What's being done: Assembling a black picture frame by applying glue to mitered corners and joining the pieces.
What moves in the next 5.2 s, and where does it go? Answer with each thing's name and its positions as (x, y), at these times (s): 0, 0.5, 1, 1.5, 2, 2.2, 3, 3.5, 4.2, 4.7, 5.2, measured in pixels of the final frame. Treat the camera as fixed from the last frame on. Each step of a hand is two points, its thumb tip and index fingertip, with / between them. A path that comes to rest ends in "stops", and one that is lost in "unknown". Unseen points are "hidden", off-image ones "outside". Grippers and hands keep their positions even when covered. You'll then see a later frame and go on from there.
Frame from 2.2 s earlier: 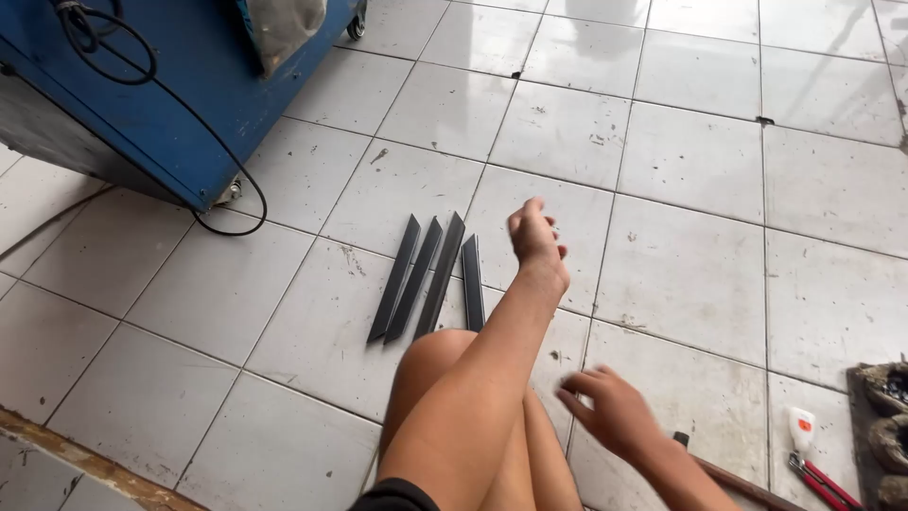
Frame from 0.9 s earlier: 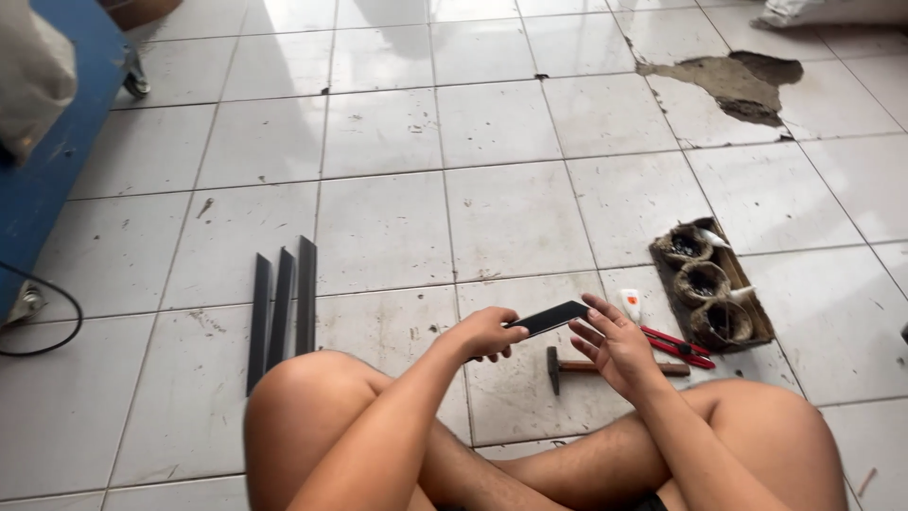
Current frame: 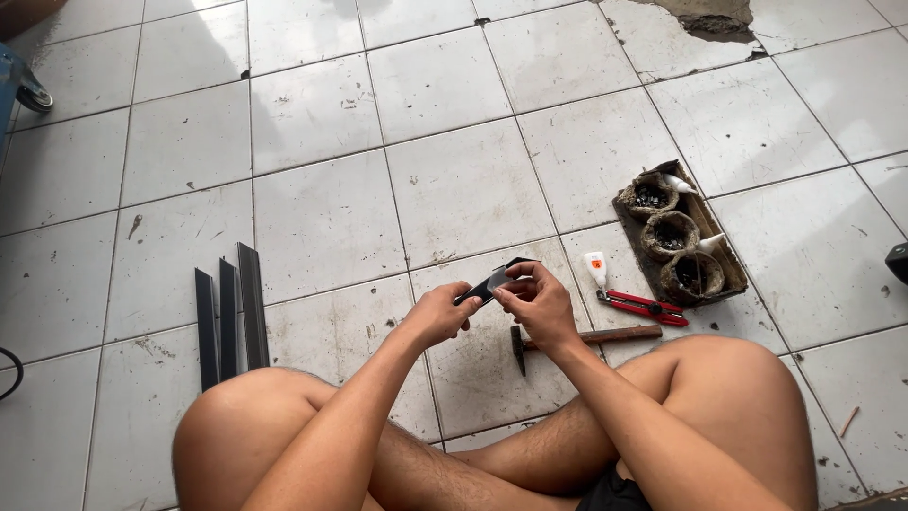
black mitered frame strip: (465, 298) (451, 302) (454, 283) (428, 296) (422, 286) (422, 286) (422, 286) (422, 286) (422, 286) (422, 286) (419, 303)
black mitered frame strip: (228, 324) (228, 324) (228, 324) (228, 324) (243, 309) (246, 286) (516, 304) (446, 255) (471, 246) (500, 191) (500, 230)
left hand: (477, 303)/(479, 307) (473, 301)/(473, 303) (455, 284)/(445, 252) (134, 244)/(137, 245) (169, 219)/(185, 224) (174, 215)/(192, 218) (517, 298)/(502, 290) (452, 265)/(441, 248) (482, 265)/(469, 238) (477, 246)/(483, 234) (482, 310)/(482, 292)
right hand: (494, 292)/(508, 275) (536, 268)/(527, 285) (527, 287)/(522, 298) (329, 311)/(333, 294) (219, 357)/(229, 346) (229, 328)/(232, 311) (516, 276)/(499, 272) (481, 325)/(475, 306) (489, 281)/(494, 273) (501, 265)/(502, 262) (503, 290)/(515, 282)

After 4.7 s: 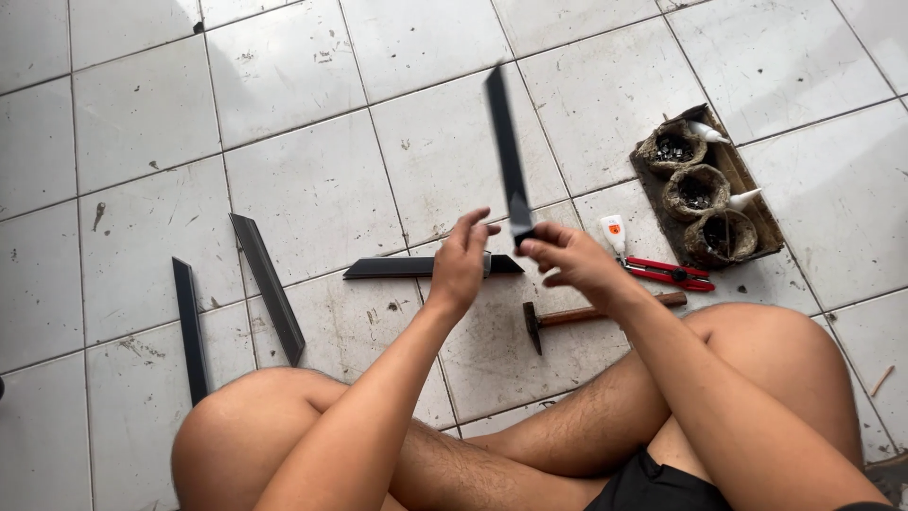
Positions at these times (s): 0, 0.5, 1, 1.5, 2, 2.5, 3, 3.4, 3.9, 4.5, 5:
black mitered frame strip: (430, 267) (424, 285) (424, 285) (425, 287) (425, 288) (426, 288) (427, 289) (427, 293) (427, 297) stops
black mitered frame strip: (508, 156) (508, 199) (497, 202) (503, 202) (505, 204) (506, 205) (504, 204) (503, 206) (499, 208) (498, 208) (489, 210)
left hand: (487, 224)/(491, 209) (494, 289)/(492, 270) (495, 289)/(496, 270) (496, 290)/(497, 272) (495, 292)/(497, 274) (498, 292)/(499, 274) (498, 291)/(500, 273) (498, 293)/(496, 277) (501, 293)/(496, 278) (499, 293)/(494, 279) (503, 297)/(510, 263)
right hand: (516, 245)/(515, 240) (517, 268)/(528, 257) (521, 260)/(527, 272) (517, 261)/(529, 275) (511, 264)/(531, 283) (527, 263)/(530, 285) (522, 260)/(531, 281) (522, 261)/(525, 281) (518, 265)/(526, 279) (516, 267)/(525, 280) (516, 279)/(519, 282)

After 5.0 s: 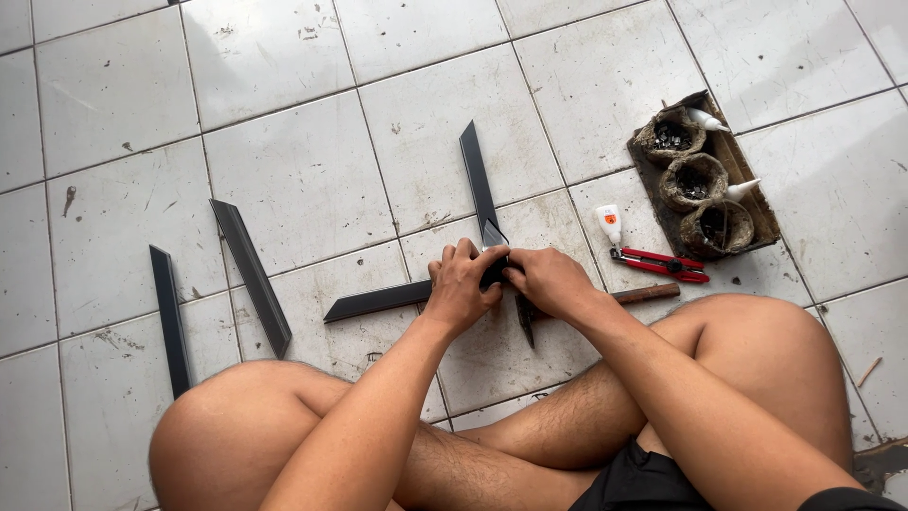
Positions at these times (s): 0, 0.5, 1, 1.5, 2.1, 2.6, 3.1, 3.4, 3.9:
black mitered frame strip: (417, 292) (418, 292) (413, 291) (410, 290) (410, 288) (409, 287) (409, 288) (408, 290) (394, 303)
black mitered frame strip: (482, 197) (483, 199) (474, 194) (468, 190) (466, 188) (467, 189) (465, 191) (464, 191) (418, 194)
small white glue bottle with orange label: (609, 223) (609, 223) (609, 223) (607, 228) (542, 258) (532, 277) (551, 235) stops
red utility knife: (661, 264) (661, 264) (661, 264) (661, 264) (661, 264) (661, 264) (661, 264) (661, 264) (619, 277)
left hand: (496, 287)/(503, 252) (498, 289)/(509, 263) (493, 281)/(501, 258) (492, 277)/(498, 253) (489, 275)/(496, 253) (489, 276)/(497, 255) (488, 276)/(495, 255) (488, 276)/(493, 256) (466, 264)/(467, 243)
right hand: (509, 269)/(513, 272) (515, 274)/(519, 282) (653, 229)/(633, 210) (612, 241)/(598, 217) (535, 266)/(542, 257) (539, 287)/(545, 276) (546, 246)/(547, 228) (591, 249)/(579, 222) (625, 277)/(621, 266)

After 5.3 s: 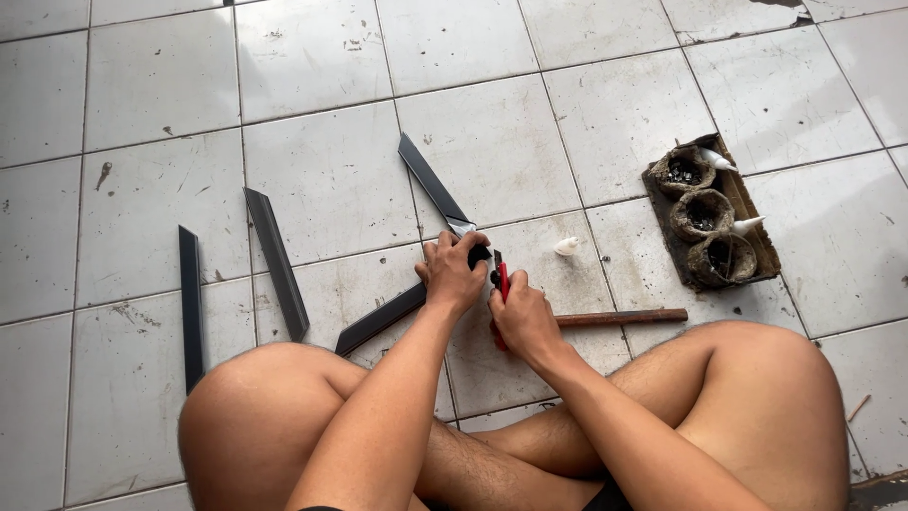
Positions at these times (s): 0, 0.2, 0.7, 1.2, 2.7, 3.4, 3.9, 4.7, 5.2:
black mitered frame strip: (411, 299) (412, 299) (411, 298) (411, 302) (424, 281) stops
black mitered frame strip: (440, 194) (440, 195) (440, 195) (441, 197) (465, 185) stops
small white glue bottle with orange label: (566, 247) (566, 247) (566, 247) (566, 247) (528, 261) stops
red utility knife: (501, 288) (500, 287) (495, 291) (490, 340) (514, 349) stops
right hand: (496, 290)/(509, 292) (494, 291)/(507, 290) (497, 290)/(504, 288) (494, 336)/(521, 343) (535, 269)/(537, 253) stops

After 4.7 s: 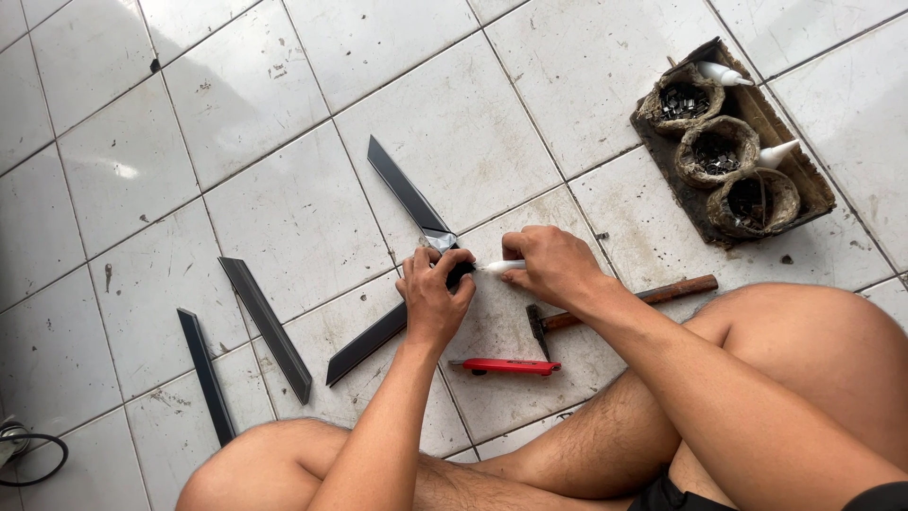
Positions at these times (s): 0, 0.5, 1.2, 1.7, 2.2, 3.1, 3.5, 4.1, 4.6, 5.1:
black mitered frame strip: (396, 321) (396, 320) (388, 323) (386, 323) (385, 321) (387, 324) (399, 325) (430, 332) (370, 163) (376, 170)
black mitered frame strip: (414, 202) (415, 203) (414, 206) (412, 205) (410, 206) (411, 206) (433, 203) (493, 232) (568, 190) (561, 175)
small white glue bottle with orange label: (505, 265) (506, 265) (590, 180) stops
left hand: (466, 279)/(468, 264) (466, 279)/(469, 265) (462, 285)/(464, 270) (466, 280)/(462, 268) (481, 282)/(463, 269) (479, 293)/(450, 239) (456, 299)/(446, 243) (491, 335)/(538, 407) (436, 230)/(435, 218) (435, 228)/(440, 220)
right hand: (512, 276)/(512, 261) (512, 275)/(509, 257) (588, 201)/(591, 161) (541, 223)/(541, 204) (514, 235)/(511, 223) (504, 247)/(505, 234) (506, 224)/(502, 257) (501, 270)/(500, 273) (472, 276)/(471, 235) (479, 224)/(470, 229)

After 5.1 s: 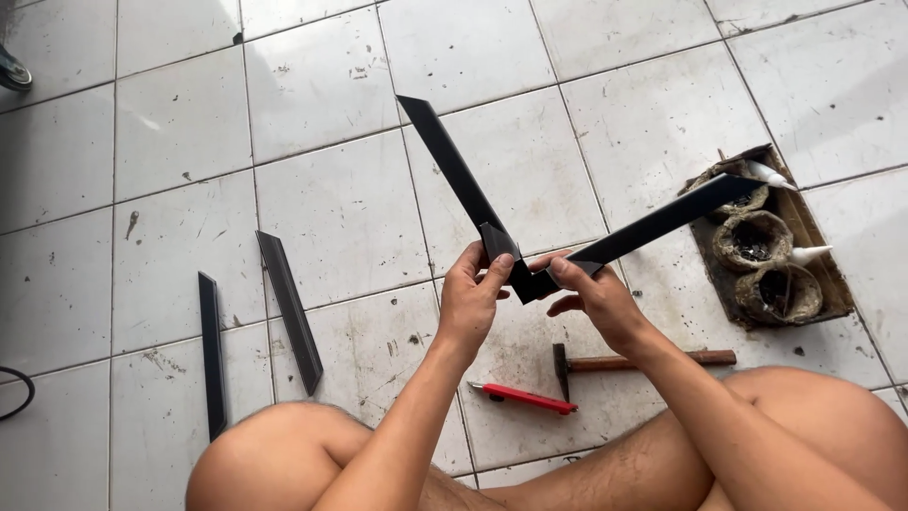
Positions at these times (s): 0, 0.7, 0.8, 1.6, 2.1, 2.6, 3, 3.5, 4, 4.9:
black mitered frame strip: (463, 187) (453, 197) (454, 186) (481, 206) (479, 185) (508, 191) (525, 200) (531, 200) (534, 202) (552, 207)
black mitered frame strip: (638, 231) (648, 249) (654, 270) (619, 397) (597, 382) (601, 402) (594, 409) (596, 408) (596, 409) (594, 419)
small white glue bottle with orange label: (632, 240) (632, 240) (632, 240) (632, 240) (632, 240) (622, 243) (576, 307) (574, 310) (571, 310) (569, 316)
left hand: (506, 253)/(508, 247) (503, 262)/(500, 246) (502, 276)/(453, 220) (526, 331)/(525, 295) (523, 312)/(522, 271) (526, 318)/(533, 281) (525, 325)/(540, 286) (526, 326)/(543, 287) (526, 325)/(545, 287) (527, 329)/(553, 290)
right hand: (550, 259)/(533, 262) (538, 274)/(528, 268) (539, 277)/(528, 267) (583, 354)/(557, 322) (662, 261)/(682, 228) (607, 253)/(606, 252) (571, 322)/(569, 317) (563, 325)/(558, 316) (562, 324)/(562, 320) (558, 324)/(579, 339)

